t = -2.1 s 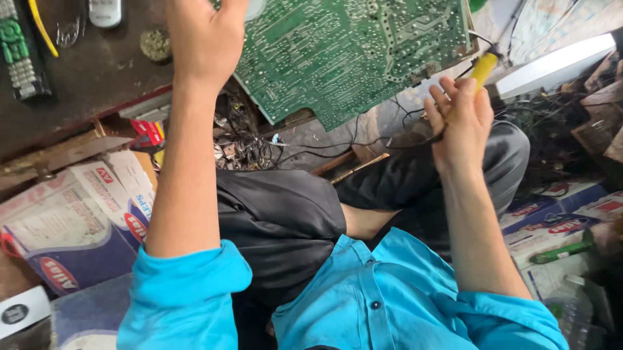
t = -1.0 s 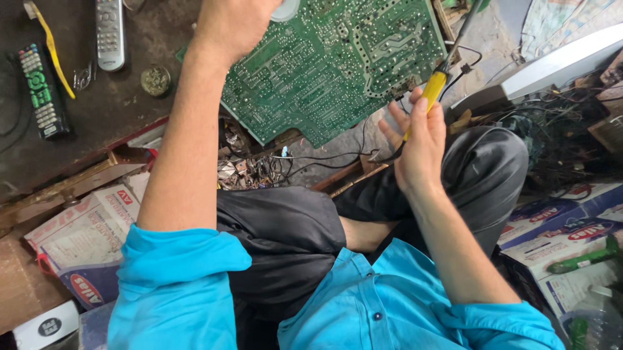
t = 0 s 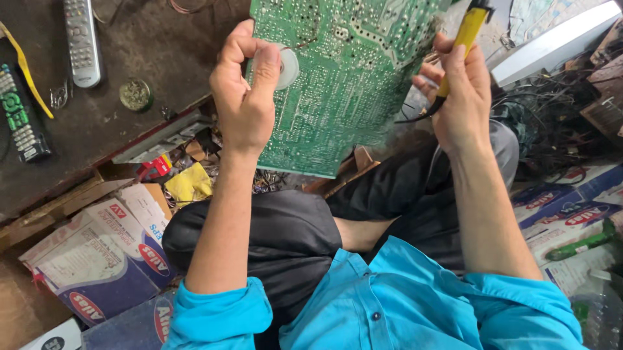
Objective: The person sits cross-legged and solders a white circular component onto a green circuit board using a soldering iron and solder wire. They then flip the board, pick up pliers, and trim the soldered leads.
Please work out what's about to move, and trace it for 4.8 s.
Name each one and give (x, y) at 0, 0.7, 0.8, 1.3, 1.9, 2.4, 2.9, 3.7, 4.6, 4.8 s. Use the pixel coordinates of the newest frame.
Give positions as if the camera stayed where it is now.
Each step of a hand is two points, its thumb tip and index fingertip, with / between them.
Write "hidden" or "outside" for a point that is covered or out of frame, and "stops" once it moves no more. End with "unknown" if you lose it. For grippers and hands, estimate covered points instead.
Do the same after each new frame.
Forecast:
green circuit board: (341, 58) (337, 73) stops
yellow-handled soldering iron: (478, 12) (457, 47) (436, 68) (408, 109) (396, 114) (385, 112) (378, 110) stops
white round spool of desoldering wick: (277, 66) (286, 85) (292, 88) (284, 88) (299, 71) (312, 68) (312, 67) (314, 67) stops
left hand: (273, 53)/(272, 55) (288, 78)/(282, 72) (292, 79)/(284, 73) (286, 73)/(285, 67) (301, 58)/(297, 62) (315, 61)/(306, 74) (314, 58)/(307, 74) (314, 58)/(307, 74) (318, 60)/(310, 76) (319, 60)/(310, 77)
right hand: (461, 49)/(444, 41) (442, 83)/(436, 80) (427, 108)/(427, 94) (407, 144)/(419, 115) (403, 150)/(414, 118) (396, 147)/(402, 115) (389, 143)/(394, 113) (388, 140)/(391, 108) stops

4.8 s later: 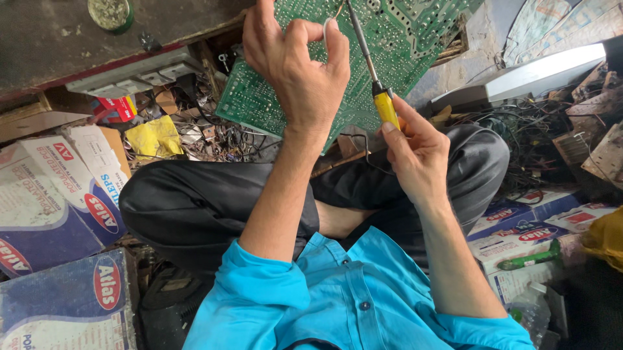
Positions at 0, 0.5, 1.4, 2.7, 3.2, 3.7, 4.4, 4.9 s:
yellow-handled soldering iron: (380, 91) (384, 89) (402, 76) (395, 80) (403, 131) (434, 107) (392, 96) (385, 88)
white round spool of desoldering wick: (329, 34) (329, 36) (327, 35) (327, 36) (221, 73) (96, 116) (322, 38) (324, 36)
left hand: (333, 25)/(319, 42) (332, 27)/(318, 42) (330, 26)/(317, 42) (321, 34)/(307, 49) (58, 164)/(50, 166) (121, 102)/(108, 111) (322, 34)/(308, 52) (326, 26)/(312, 46)
right hand: (387, 127)/(394, 97) (393, 127)/(404, 95) (418, 116)/(415, 78) (410, 114)/(415, 82) (426, 165)/(427, 129) (442, 146)/(457, 114) (402, 131)/(410, 100) (395, 122)/(404, 92)

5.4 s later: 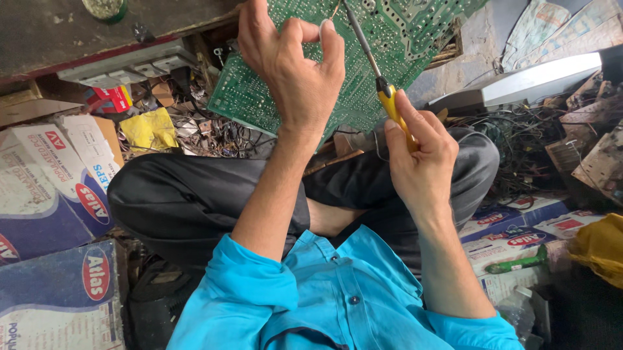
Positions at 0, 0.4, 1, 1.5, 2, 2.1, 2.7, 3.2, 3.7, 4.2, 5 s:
yellow-handled soldering iron: (384, 87) (385, 86) (384, 87) (391, 98) (387, 89) (386, 87) (384, 87) (381, 89) stops
right hand: (392, 124)/(400, 91) (396, 124)/(404, 93) (395, 122)/(404, 92) (401, 131)/(411, 101) (396, 124)/(407, 94) (395, 123)/(405, 93) (393, 122)/(401, 92) (391, 124)/(398, 94) stops

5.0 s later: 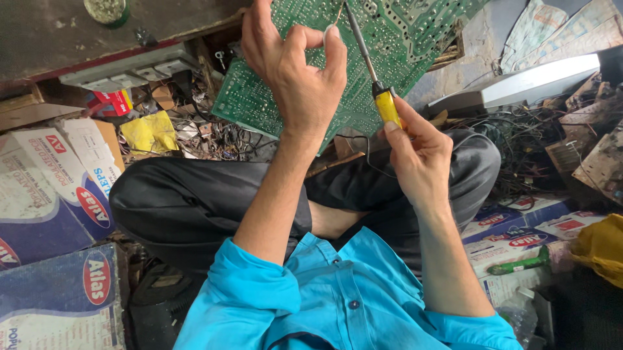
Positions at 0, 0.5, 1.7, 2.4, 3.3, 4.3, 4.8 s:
yellow-handled soldering iron: (380, 90) (381, 90) (410, 126) (393, 106) (374, 95) (363, 98) (362, 97)
white round spool of desoldering wick: (330, 41) (328, 40) hidden (321, 54) (324, 48) (323, 48) (319, 34)
left hand: (335, 32)/(319, 49) (331, 34)/(317, 51) (25, 237)/(16, 245) (315, 35)/(297, 51) (319, 31)/(306, 51) (325, 35)/(309, 51) (324, 24)/(309, 24)
right hand: (391, 126)/(396, 97) (392, 125)/(399, 98) (418, 164)/(425, 134) (400, 140)/(411, 113) (383, 129)/(391, 100) (369, 131)/(377, 103) (367, 132)/(377, 104)

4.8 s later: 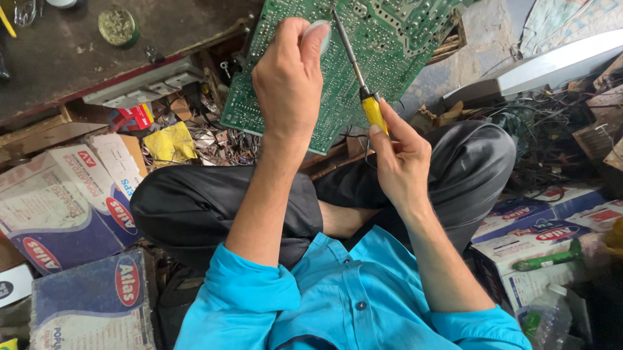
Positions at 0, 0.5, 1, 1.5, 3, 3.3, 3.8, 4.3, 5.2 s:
yellow-handled soldering iron: (367, 95) (366, 96) (370, 96) (373, 95) (376, 93) (378, 94) (378, 89) (380, 88) (384, 87)
white round spool of desoldering wick: (317, 37) (314, 39) (320, 39) (321, 42) (322, 41) (325, 42) (327, 36) stops
left hand: (322, 26)/(308, 27) (321, 29)/(306, 27) (326, 33)/(311, 35) (325, 35)/(313, 42) (326, 36)/(315, 42) (330, 36)/(318, 42) (334, 32)/(322, 38) stops
right hand: (374, 130)/(383, 101) (374, 129)/(382, 102) (378, 128)/(385, 101) (379, 128)/(388, 100) (382, 128)/(391, 98) (385, 127)/(394, 97) (385, 125)/(394, 96) (389, 122)/(397, 93) (392, 120)/(400, 90)

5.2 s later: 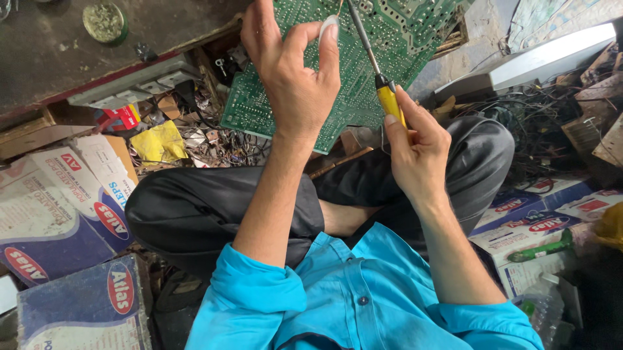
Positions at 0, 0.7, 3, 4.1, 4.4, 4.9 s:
yellow-handled soldering iron: (383, 84) (379, 86) (197, 28) (418, 108) (441, 98) (398, 88)
white round spool of desoldering wick: (329, 32) (331, 35) hidden (135, 46) (296, 60) (327, 40)
right hand: (391, 117)/(399, 87) (388, 121)/(394, 93) (233, 43)/(206, 12) (428, 144)/(436, 108) (447, 136)/(460, 105) (407, 122)/(416, 93)

